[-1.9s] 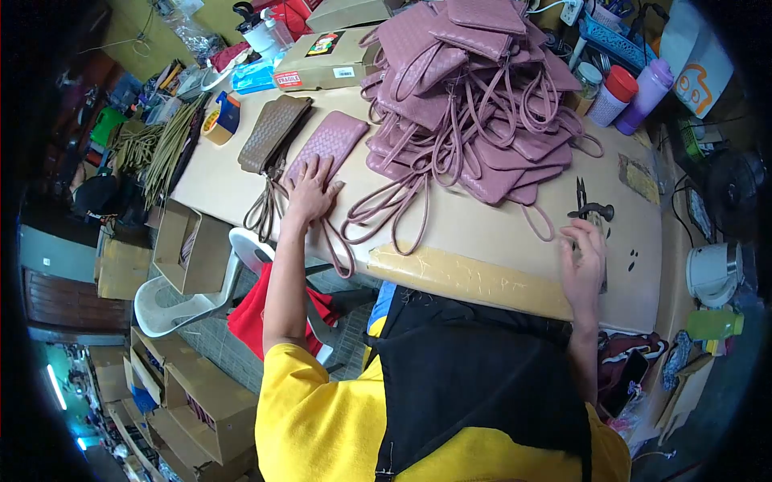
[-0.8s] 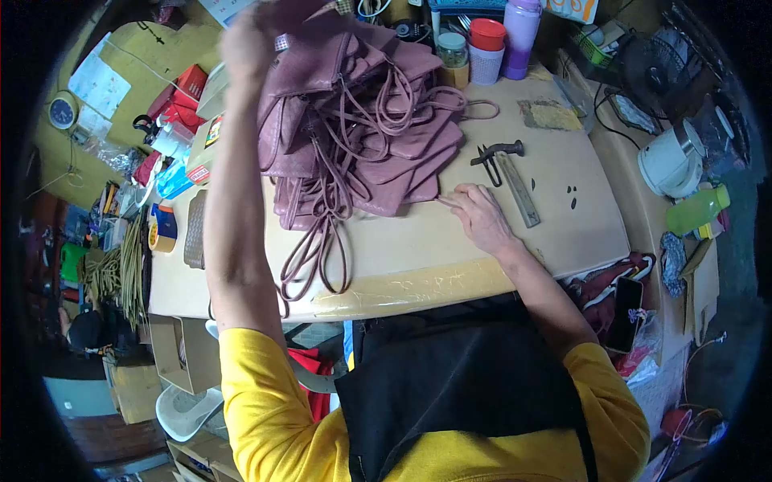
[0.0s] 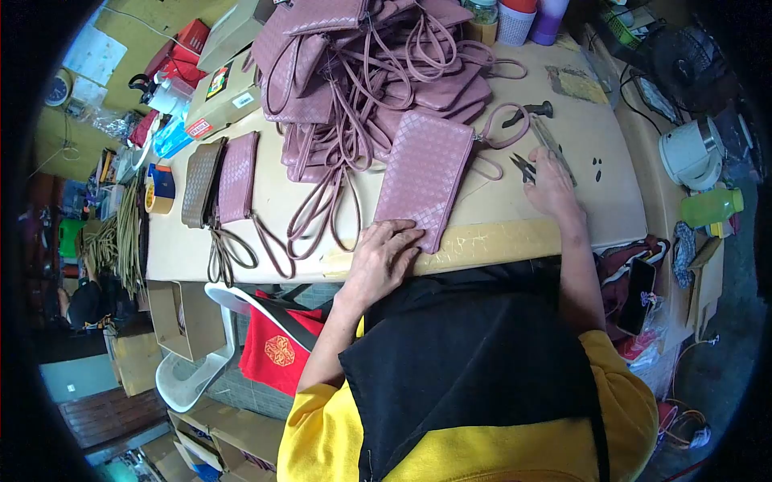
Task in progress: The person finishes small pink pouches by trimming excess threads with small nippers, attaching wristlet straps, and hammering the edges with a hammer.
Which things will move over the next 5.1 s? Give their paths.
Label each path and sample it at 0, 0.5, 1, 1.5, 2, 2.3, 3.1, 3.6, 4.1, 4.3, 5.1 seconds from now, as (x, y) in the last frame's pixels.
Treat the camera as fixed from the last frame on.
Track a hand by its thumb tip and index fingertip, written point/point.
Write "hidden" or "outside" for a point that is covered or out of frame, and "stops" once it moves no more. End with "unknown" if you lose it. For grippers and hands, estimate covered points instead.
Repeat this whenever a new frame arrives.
pink woven wristlet pouch: (425, 178) (423, 182) (423, 182) (423, 182) (423, 182) (423, 182) (423, 182) (423, 182) (423, 182) (420, 183) (456, 204)
small black thread nippers: (525, 169) (533, 183) (528, 185) (526, 183) (527, 182) (529, 180) (531, 183) (475, 214) (476, 212) (475, 185) (453, 187)
left hand: (413, 251)/(418, 233) (438, 262)/(440, 243) (429, 473)/(490, 481) (447, 413)/(462, 400) outside/(464, 462) outside/(457, 479) (418, 463)/(437, 457) (194, 471)/(178, 473) unknown
right hand: (536, 180)/(535, 156) (533, 183)/(537, 176) (524, 186)/(529, 179) (523, 186)/(529, 178) (523, 186)/(529, 178) (523, 183)/(529, 177) (522, 187)/(530, 181) (468, 215)/(473, 203) (467, 214)/(470, 198) (457, 184)/(459, 160) (430, 188)/(432, 176)

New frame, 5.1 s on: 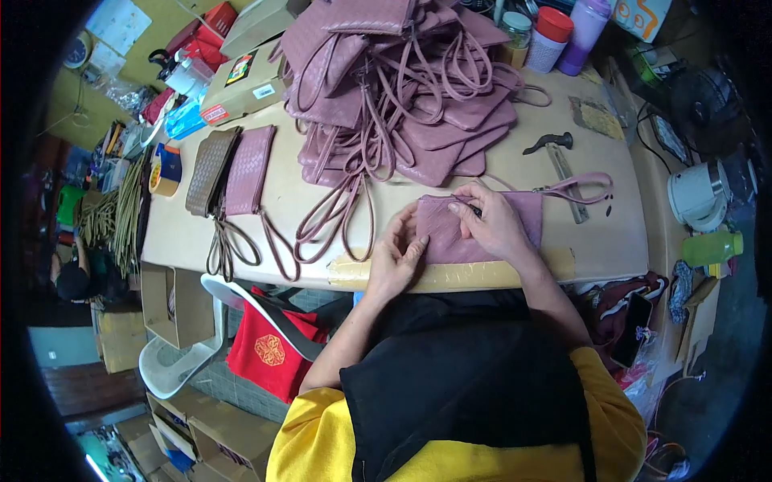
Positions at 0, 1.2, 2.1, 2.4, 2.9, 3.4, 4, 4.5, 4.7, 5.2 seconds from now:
pink woven wristlet pouch: (473, 227) (459, 184) (449, 189) (455, 186) (451, 193) (462, 186) (462, 148) (471, 103) (464, 110) (451, 196)
small black thread nippers: (472, 208) (485, 191) (479, 181) (470, 187) (466, 202) (449, 210) (505, 185) (525, 144) (497, 162) (533, 137)
left hand: (430, 240)/(421, 208) (421, 261)/(403, 233) (379, 172)/(383, 183) (409, 191)/(402, 179) (348, 191)/(358, 207) (419, 201)/(414, 198) (349, 170)/(383, 170) (428, 151)/(389, 105) (424, 151)/(391, 106) (395, 131)/(400, 132)
right hand: (451, 208)/(452, 196) (458, 202)/(456, 208) (454, 182)/(455, 186) (448, 188)/(450, 190) (449, 196)/(450, 184) (444, 207)/(440, 176) (485, 178)/(492, 155) (486, 135)/(503, 120) (458, 156)/(468, 133) (474, 145)/(479, 122)

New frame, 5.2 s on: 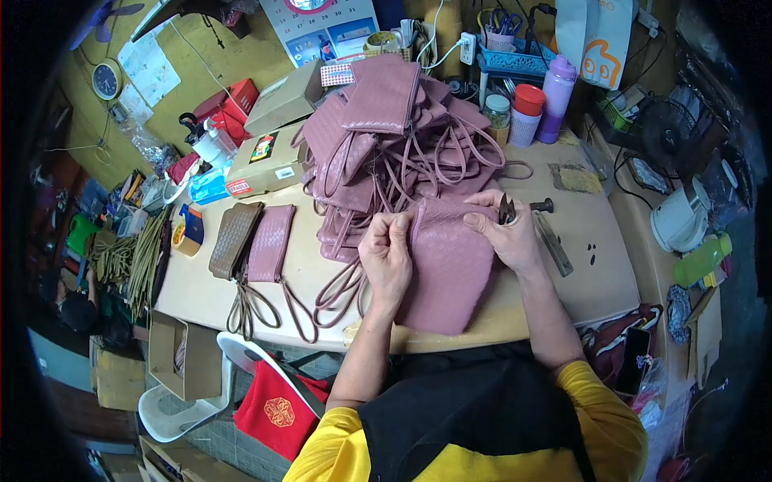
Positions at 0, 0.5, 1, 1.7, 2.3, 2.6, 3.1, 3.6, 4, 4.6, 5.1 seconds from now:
pink woven wristlet pouch: (446, 265) (448, 267) (454, 269) (458, 282) (460, 294) (465, 281) (465, 288) (460, 286) (456, 293) (449, 245) (453, 251)
small black thread nippers: (505, 211) (504, 215) (507, 216) (487, 231) (489, 225) (489, 216) (485, 214) (487, 228) (480, 233) (489, 254) (493, 256)
left hand: (401, 216)/(405, 217) (406, 238)/(395, 217) (440, 256)/(425, 225) (448, 260)/(426, 231) (458, 251)/(457, 256) (466, 256)/(457, 247) (481, 248)/(471, 215) (477, 254)/(467, 219) (468, 239)/(465, 233) (438, 243)/(432, 246) (446, 260)/(440, 261)
right hand: (460, 224)/(464, 205) (467, 225)/(468, 216) (478, 221)/(475, 216) (462, 234)/(460, 222) (493, 213)/(475, 243) (498, 194)/(484, 226) (495, 202)/(458, 203) (508, 217)/(464, 216) (502, 220)/(457, 226) (454, 251)/(452, 229) (492, 268)/(499, 245)

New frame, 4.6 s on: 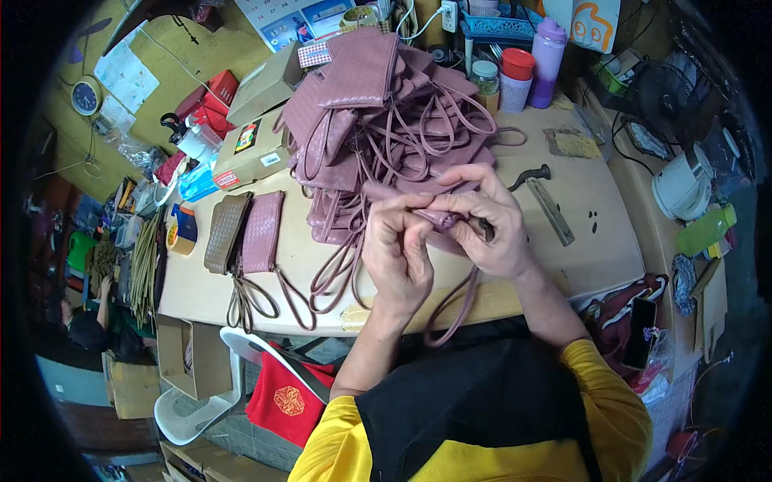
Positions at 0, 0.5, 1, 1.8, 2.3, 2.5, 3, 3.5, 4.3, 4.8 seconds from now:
pink woven wristlet pouch: (437, 219) (443, 225) (452, 231) (449, 223) (434, 233) (436, 239) (438, 241) (442, 240) (433, 235) (432, 238)
small black thread nippers: (481, 227) (485, 229) (490, 237) (489, 231) (467, 217) (470, 214) (468, 212) (479, 196) (462, 202) (450, 202)
left hand: (423, 218)/(418, 222) (435, 236)/(429, 236) (454, 238)/(445, 244) (420, 226)/(416, 226) (449, 212)/(431, 180) (436, 197)/(430, 190) (442, 198)/(433, 184) (446, 216)/(438, 185) (423, 206)/(415, 204) (426, 211)/(422, 212)
right hand: (443, 226)/(438, 202) (485, 242)/(490, 217) (490, 247)/(497, 224) (453, 237)/(454, 194) (439, 232)/(441, 222) (443, 232)/(439, 211) (441, 228)/(438, 213) (447, 197)/(450, 188) (457, 211)/(462, 186) (454, 207)/(455, 192)

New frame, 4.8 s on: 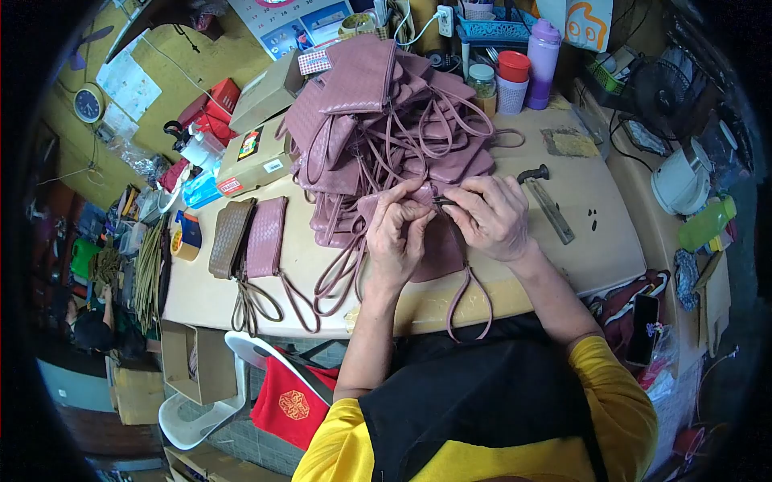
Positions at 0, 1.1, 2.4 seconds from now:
pink woven wristlet pouch: (432, 237) (443, 246) (463, 256)
small black thread nippers: (449, 202) (476, 189) (482, 199)
left hand: (425, 211)/(421, 212) (424, 226)/(412, 195) (430, 226)/(426, 228)
right hand: (453, 207)/(453, 192) (443, 190)/(451, 159) (466, 201)/(472, 184)

